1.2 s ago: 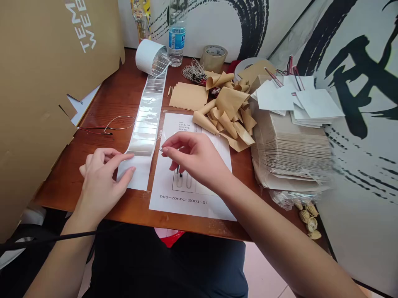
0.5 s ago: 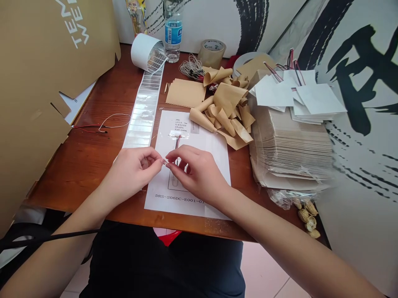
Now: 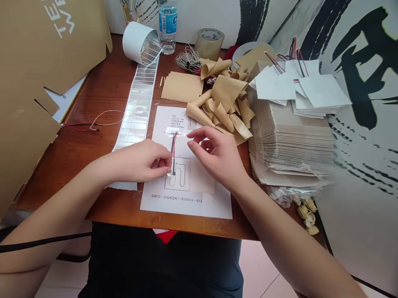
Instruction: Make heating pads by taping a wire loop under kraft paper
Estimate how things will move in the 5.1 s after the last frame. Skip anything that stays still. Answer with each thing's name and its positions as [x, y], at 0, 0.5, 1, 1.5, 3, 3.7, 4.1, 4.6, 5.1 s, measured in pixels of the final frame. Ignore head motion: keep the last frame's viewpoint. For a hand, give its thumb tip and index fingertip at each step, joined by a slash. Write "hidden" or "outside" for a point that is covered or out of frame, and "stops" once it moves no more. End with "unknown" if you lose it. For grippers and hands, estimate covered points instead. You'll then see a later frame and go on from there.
left hand: [167, 171]/[163, 174] [163, 168]/[162, 171] [162, 170]/[162, 170] [164, 170]/[163, 171] [172, 172]/[164, 172] [173, 171]/[161, 167] [169, 166]/[162, 164] stops
right hand: [189, 142]/[188, 141] [184, 151]/[182, 151] [180, 171]/[173, 179] [186, 161]/[175, 165] [198, 144]/[191, 144] [195, 147]/[187, 148] [190, 155]/[181, 157] [182, 174]/[178, 180] [182, 171]/[176, 175]

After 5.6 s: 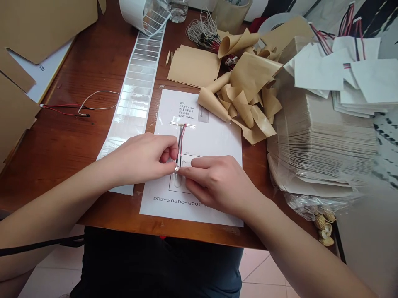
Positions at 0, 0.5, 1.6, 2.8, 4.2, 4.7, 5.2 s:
left hand: [173, 165]/[169, 162] [172, 163]/[170, 159] [174, 162]/[171, 159] [175, 151]/[172, 153] stops

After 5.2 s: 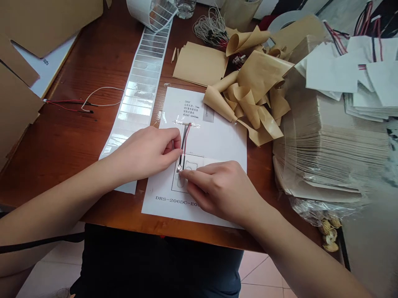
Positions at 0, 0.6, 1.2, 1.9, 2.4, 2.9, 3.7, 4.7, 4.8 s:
white adhesive heating pad with red and black wire leads: [192, 166] [192, 166] [192, 166] [192, 166] [202, 179] [202, 179] [190, 176] [186, 174] [186, 174]
left hand: [179, 152]/[173, 153] [178, 153]/[173, 154] [177, 145]/[173, 150] [185, 151]/[186, 149] [184, 162]/[186, 152] [181, 166]/[184, 155] [183, 144]/[180, 145] [183, 157]/[181, 157] [182, 158]/[182, 157]
right hand: [191, 178]/[186, 181] [195, 172]/[185, 173] [193, 173]/[184, 174] [217, 149]/[218, 158] [213, 146]/[223, 166] [216, 140]/[215, 156] [199, 158]/[195, 159] [183, 180]/[187, 159] [183, 180]/[187, 159]

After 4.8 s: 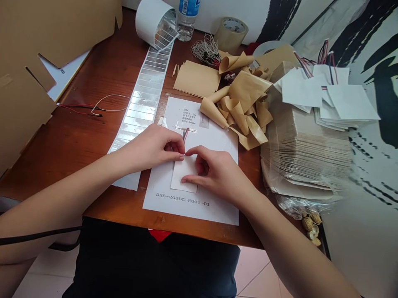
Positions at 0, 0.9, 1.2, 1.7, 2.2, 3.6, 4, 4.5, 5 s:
left hand: [182, 158]/[181, 157] [178, 165]/[180, 150] [181, 155]/[179, 148] [181, 169]/[178, 153] [188, 167]/[187, 172] [186, 167]/[193, 126] [186, 184]/[196, 139] [179, 175]/[192, 134] [176, 187]/[196, 142]
right hand: [182, 179]/[186, 160] [174, 195]/[175, 196] [181, 177]/[179, 178] [187, 178]/[194, 187] [199, 159]/[223, 170] [190, 162]/[212, 166] [191, 177]/[211, 175] [184, 184]/[206, 179] [185, 188]/[205, 182]

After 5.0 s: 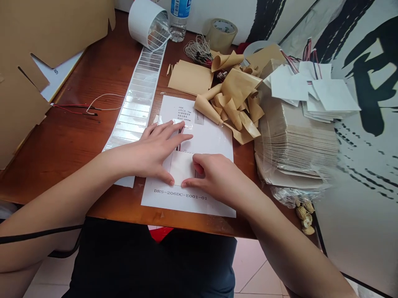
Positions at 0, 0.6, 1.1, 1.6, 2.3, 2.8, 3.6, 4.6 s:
left hand: [173, 183]/[191, 138] [175, 162]/[186, 130] [186, 152]/[185, 130] [192, 167]/[190, 132] [185, 187]/[189, 132] [186, 162]/[187, 124] [185, 139]/[183, 139] [186, 132]/[181, 133]
right hand: [183, 184]/[201, 177] [193, 170]/[215, 163] [192, 155]/[215, 157] [193, 157]/[214, 157] [191, 180]/[208, 169] [186, 181]/[206, 172] [191, 143]/[201, 153] [192, 145]/[199, 152]

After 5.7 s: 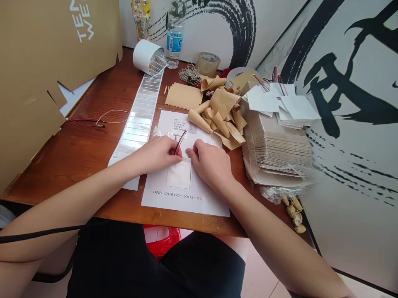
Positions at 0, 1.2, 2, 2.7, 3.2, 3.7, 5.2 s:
white adhesive heating pad with red and black wire leads: [179, 173] [180, 173] [181, 173] [181, 172] [188, 168] [187, 144] [304, 104]
left hand: [179, 160]/[178, 162] [182, 161]/[174, 163] [185, 163]/[177, 165] [191, 168]/[178, 171] [190, 158]/[182, 158] [185, 135]/[177, 134] [176, 150]/[177, 151]
right hand: [190, 149]/[195, 155] [181, 151]/[198, 155] [183, 151]/[197, 154] [183, 151]/[196, 153] [186, 148]/[197, 156] [182, 152]/[183, 150] [314, 115]/[321, 105]

